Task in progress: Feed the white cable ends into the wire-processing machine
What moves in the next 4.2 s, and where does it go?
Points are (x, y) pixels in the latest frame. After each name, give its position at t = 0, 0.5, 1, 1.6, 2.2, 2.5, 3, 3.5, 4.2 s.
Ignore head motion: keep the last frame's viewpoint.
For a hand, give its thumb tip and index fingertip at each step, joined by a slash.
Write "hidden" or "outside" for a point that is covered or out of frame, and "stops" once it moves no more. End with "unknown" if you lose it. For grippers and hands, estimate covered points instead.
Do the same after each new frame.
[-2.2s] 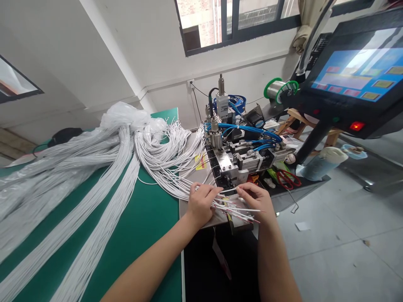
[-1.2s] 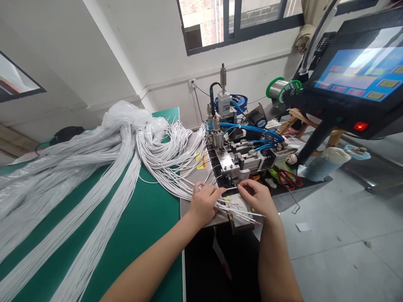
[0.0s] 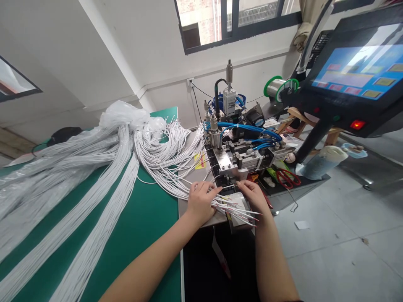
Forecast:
white cable: hidden (227, 195) (224, 187) (224, 193) (227, 188) (229, 187) (228, 187) hidden hidden
left hand: (213, 199)/(222, 189) (212, 196)/(222, 184) (210, 191)/(216, 188) (214, 193)/(216, 196) (210, 197)/(221, 191) (209, 197)/(224, 188) (209, 197)/(223, 188) (212, 194)/(221, 185) (215, 193)/(222, 188)
right hand: (238, 183)/(240, 190) (235, 195)/(234, 195) (234, 186)/(233, 189) (234, 187)/(229, 187) (237, 185)/(236, 187) (237, 183)/(238, 187) (235, 182)/(239, 188) (243, 183)/(243, 189) (236, 199)/(235, 199)

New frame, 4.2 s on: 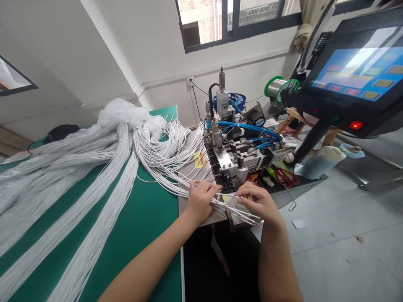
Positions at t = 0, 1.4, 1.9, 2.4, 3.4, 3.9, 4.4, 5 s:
white cable: (228, 195) (229, 185) (228, 186) hidden hidden hidden hidden hidden
right hand: (237, 197)/(235, 198) (237, 182)/(238, 186) (235, 182)/(239, 188) (249, 182)/(248, 189) (235, 180)/(237, 184) (238, 181)/(240, 186) (235, 183)/(241, 188) (238, 183)/(244, 192)

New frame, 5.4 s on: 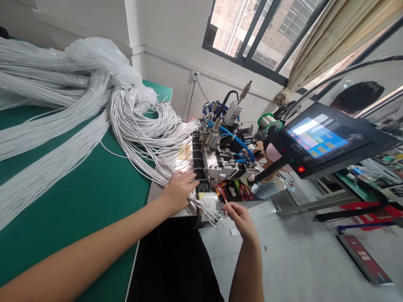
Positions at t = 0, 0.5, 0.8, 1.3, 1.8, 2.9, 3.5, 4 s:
white cable: hidden (215, 202) (212, 196) (208, 191) (206, 186) hidden hidden hidden
white cable: hidden hidden hidden hidden hidden hidden (210, 202) (211, 191)
left hand: (183, 194)/(199, 184) (193, 193)/(204, 193) (202, 202)/(204, 195) (189, 192)/(200, 190) (190, 193)/(199, 186) (185, 195)/(196, 184) (187, 193)/(199, 191) (196, 190)/(199, 191)
right hand: (226, 205)/(223, 211) (226, 201)/(224, 205) (225, 191)/(222, 192) (223, 190)/(219, 187) (214, 186)/(214, 188) (223, 192)/(223, 201) (223, 211)/(222, 215) (227, 192)/(225, 191)

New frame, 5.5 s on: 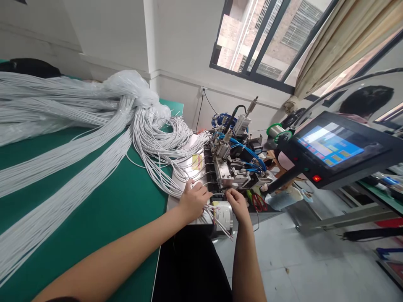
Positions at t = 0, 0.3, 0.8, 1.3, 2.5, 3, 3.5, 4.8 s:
left hand: (201, 199)/(211, 195) (201, 200)/(211, 196) (202, 202)/(210, 193) (207, 194)/(211, 192) (204, 197)/(213, 194) (202, 199)/(212, 194) (199, 200)/(206, 191) (210, 196)/(210, 199)
right hand: (226, 192)/(229, 199) (226, 192)/(228, 199) (230, 203)/(227, 202) (225, 195)/(223, 198) (226, 193)/(227, 198) (225, 192)/(229, 199) (231, 194)/(230, 199) (229, 198)/(228, 200)

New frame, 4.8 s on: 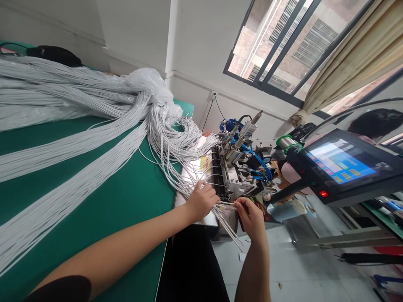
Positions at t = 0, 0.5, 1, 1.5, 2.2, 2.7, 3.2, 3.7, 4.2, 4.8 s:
white cable: hidden hidden hidden hidden hidden (220, 203) (227, 200) (227, 199) (225, 198) hidden
left hand: (218, 199)/(216, 201) (218, 200)/(216, 203) (210, 200)/(220, 199) (208, 205)/(218, 198) (211, 199)/(214, 187) (212, 201)/(218, 196) (215, 197)/(219, 199) (211, 199)/(221, 198) (209, 201)/(219, 198) (208, 202)/(214, 193)
right hand: (236, 202)/(235, 205) (236, 204)/(235, 207) (235, 198)/(232, 202) (232, 197)/(234, 205) (240, 204)/(237, 208) (227, 206)/(225, 209) (236, 197)/(234, 200) (233, 198)/(232, 203) (232, 197)/(234, 204) (236, 199)/(235, 205)

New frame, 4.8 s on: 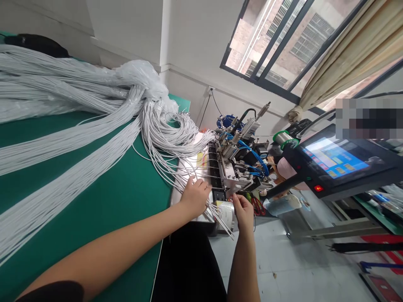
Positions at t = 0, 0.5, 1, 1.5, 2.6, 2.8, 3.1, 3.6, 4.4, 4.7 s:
white cable: hidden (215, 201) (222, 195) (223, 195) hidden hidden hidden hidden hidden hidden
left hand: (205, 199)/(210, 189) (204, 200)/(214, 190) (208, 194)/(214, 195) (206, 197)/(218, 193) (204, 200)/(215, 192) (204, 201)/(215, 192) (204, 200)/(215, 191) (207, 197)/(215, 195) (208, 188)/(210, 192) (207, 199)/(210, 201)
right hand: (233, 195)/(232, 201) (220, 203)/(218, 206) (233, 193)/(230, 197) (229, 194)/(230, 201) (237, 204)/(235, 207) (225, 213)/(222, 211) (223, 216)/(217, 210) (227, 202)/(225, 203) (230, 194)/(229, 198) (230, 195)/(228, 200)

